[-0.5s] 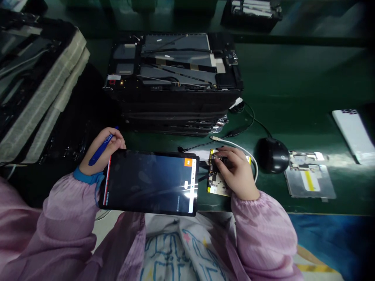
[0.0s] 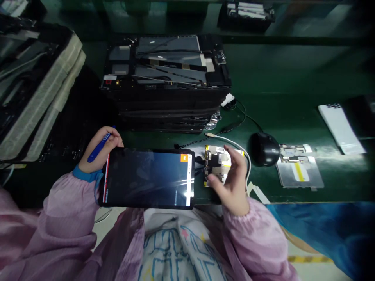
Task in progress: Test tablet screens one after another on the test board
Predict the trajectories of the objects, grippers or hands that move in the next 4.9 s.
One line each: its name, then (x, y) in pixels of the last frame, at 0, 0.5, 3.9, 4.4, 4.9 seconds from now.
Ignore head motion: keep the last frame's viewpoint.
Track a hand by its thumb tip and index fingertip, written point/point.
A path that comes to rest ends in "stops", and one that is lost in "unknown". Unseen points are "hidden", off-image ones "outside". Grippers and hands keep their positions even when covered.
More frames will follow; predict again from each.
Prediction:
right hand: (208, 173)/(227, 148) (204, 187)/(227, 155) (212, 165)/(213, 159) (213, 166)/(212, 165) (213, 166)/(209, 167)

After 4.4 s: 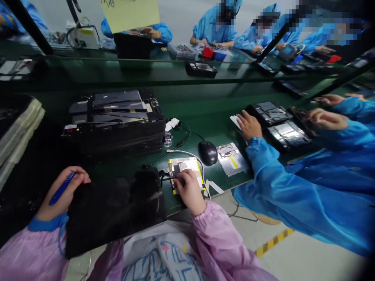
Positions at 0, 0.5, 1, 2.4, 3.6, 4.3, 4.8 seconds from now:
tablet screen panel: hidden (117, 209) (119, 213) (119, 213) (124, 204) stops
blue marker pen: hidden (65, 188) (70, 201) outside (78, 280) (68, 273) (126, 225)
small blue pen cap: hidden hidden hidden hidden (135, 246) (166, 212) (169, 140)
right hand: (177, 179)/(176, 178) (178, 179)/(175, 180) (175, 182)/(171, 169) (156, 195)/(157, 197) (135, 249)/(135, 253) (168, 207)/(164, 218) (169, 146)/(167, 148)

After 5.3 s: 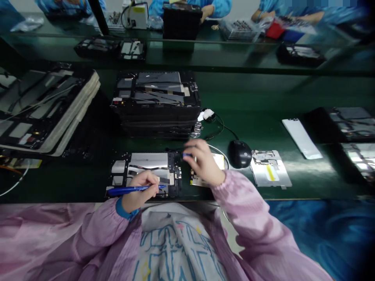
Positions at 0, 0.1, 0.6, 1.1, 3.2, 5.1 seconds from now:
tablet screen panel: (146, 173) (146, 173) (146, 173) (141, 176) (153, 173) (251, 37)
tablet screen panel: (156, 90) (156, 90) (156, 90) (156, 90) (156, 90) (143, 191)
blue marker pen: (134, 189) (130, 190) (135, 202) (82, 181) (69, 204) (51, 243)
small blue pen cap: (187, 155) (179, 171) (161, 196) hidden hidden hidden
left hand: (158, 184)/(153, 188) (153, 182)/(148, 187) (159, 196)/(153, 203) (100, 166)/(97, 172) (92, 179)/(84, 182) (94, 225)/(110, 198)
right hand: (185, 156)/(183, 155) (178, 170)/(176, 168) (161, 199)/(159, 203) (170, 181)/(176, 162) (194, 180)/(201, 158) (173, 174)/(177, 190)

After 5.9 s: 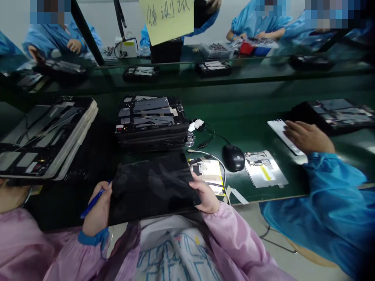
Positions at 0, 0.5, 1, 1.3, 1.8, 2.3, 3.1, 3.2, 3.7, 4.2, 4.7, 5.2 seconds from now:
tablet screen panel: (154, 187) (144, 193) (150, 190) (160, 186) (166, 192) stops
blue marker pen: (95, 201) (84, 210) (110, 196) (168, 179) (187, 166) (189, 168) (189, 169) (189, 169) (191, 169) (191, 170) (196, 171) (195, 172)
left hand: (112, 189)/(109, 190) (106, 187)/(94, 195) (122, 180)/(111, 186) (178, 172)/(172, 173) (188, 163)/(190, 162) (190, 163)/(190, 165) (188, 164)/(190, 166) (188, 164)/(190, 166) (190, 165)/(192, 165) (190, 165)/(192, 166) (205, 167)/(206, 165) (199, 168)/(203, 171)
right hand: (190, 184)/(177, 171) (189, 177)/(184, 166) (204, 164)/(199, 165) (204, 168)/(198, 168) (198, 182)/(195, 172) (196, 185)/(197, 170) (196, 184)/(198, 169) (196, 184)/(198, 169) (196, 183)/(197, 168) (194, 182)/(195, 167) (216, 169)/(210, 170) (210, 173)/(207, 173)

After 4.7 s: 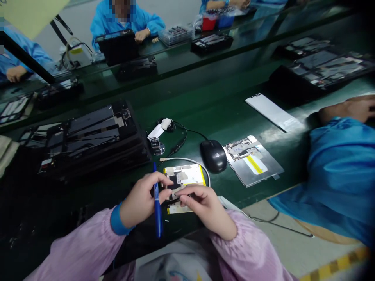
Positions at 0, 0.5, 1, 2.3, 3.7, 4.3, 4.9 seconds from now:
tablet screen panel: (132, 236) (132, 236) (132, 236) (132, 236) (123, 228) (115, 231) (116, 237)
blue marker pen: (157, 200) (156, 202) (158, 202) (160, 203) (66, 235) (39, 229) (41, 234)
left hand: (169, 191)/(170, 187) (162, 194)/(166, 197) (158, 194)/(162, 202) (159, 194)/(164, 201) (73, 224)/(70, 219) (53, 217)/(52, 217) (60, 216)/(59, 217)
right hand: (178, 195)/(173, 196) (179, 194)/(175, 195) (178, 203)/(173, 194) (172, 207)/(170, 192) (171, 194)/(176, 177) (168, 200)/(173, 181) (106, 259)/(100, 226)

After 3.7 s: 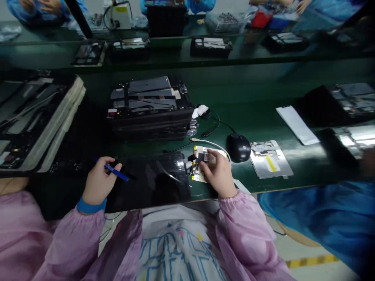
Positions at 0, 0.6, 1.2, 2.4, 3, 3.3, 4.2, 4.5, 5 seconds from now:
tablet screen panel: (149, 181) (144, 181) (144, 185) (133, 194) (135, 189) (135, 186) (145, 182) stops
blue marker pen: (112, 170) (97, 159) (96, 163) (92, 160) (90, 159) (90, 161) (103, 166) (101, 165) (99, 164)
clear protective film: hidden hidden hidden hidden hidden (136, 186) (143, 209) (147, 225) (187, 181)
left hand: (120, 164)/(114, 161) (110, 152)/(105, 153) (113, 153)/(110, 155) (110, 156)/(107, 158) (110, 154)/(104, 159) (111, 155)/(107, 159) (120, 164)/(112, 158) stops
right hand: (202, 162)/(208, 150) (200, 165)/(207, 153) (153, 192)/(152, 167) (124, 164)/(122, 153) (114, 165)/(117, 168) (134, 185)/(133, 189) (145, 257)/(137, 260) outside (222, 166)/(220, 156)

